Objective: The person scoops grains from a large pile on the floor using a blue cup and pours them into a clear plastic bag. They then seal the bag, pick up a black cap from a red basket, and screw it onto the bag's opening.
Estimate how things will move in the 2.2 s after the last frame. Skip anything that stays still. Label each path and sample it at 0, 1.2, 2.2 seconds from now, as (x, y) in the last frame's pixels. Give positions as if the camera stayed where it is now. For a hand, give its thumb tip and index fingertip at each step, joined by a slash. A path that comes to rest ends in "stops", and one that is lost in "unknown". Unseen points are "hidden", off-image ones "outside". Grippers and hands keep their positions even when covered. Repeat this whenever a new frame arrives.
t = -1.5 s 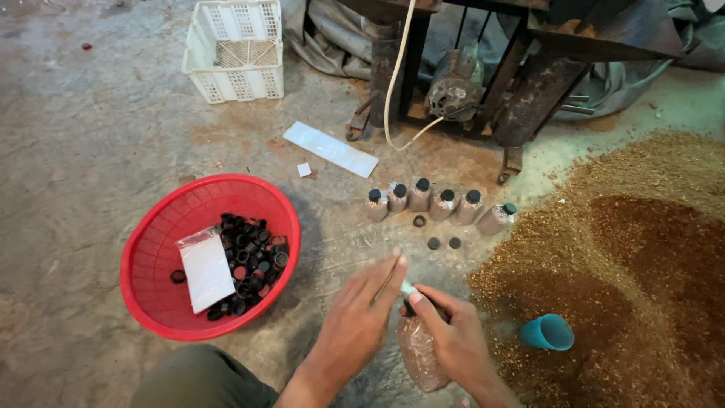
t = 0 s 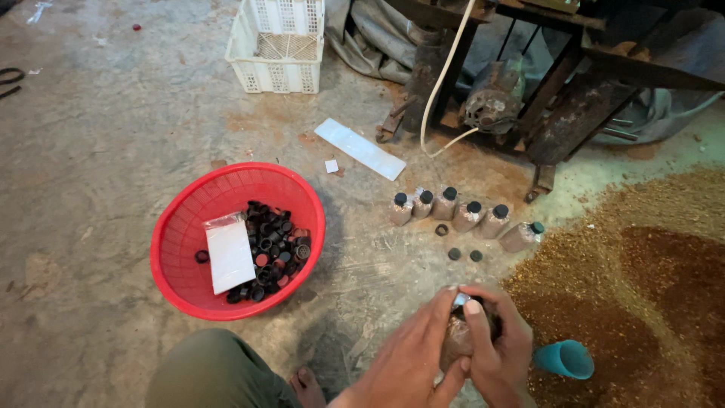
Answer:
grain-filled clear plastic bag with black neck ring: (462, 333) (280, 292) (284, 298)
small white paper square: (461, 299) (271, 275) (279, 284)
left hand: (464, 365)/(450, 290) (297, 310)/(264, 273) (304, 310)/(267, 279)
right hand: (475, 305)/(462, 293) (332, 258)/(330, 251) (289, 251)/(282, 249)

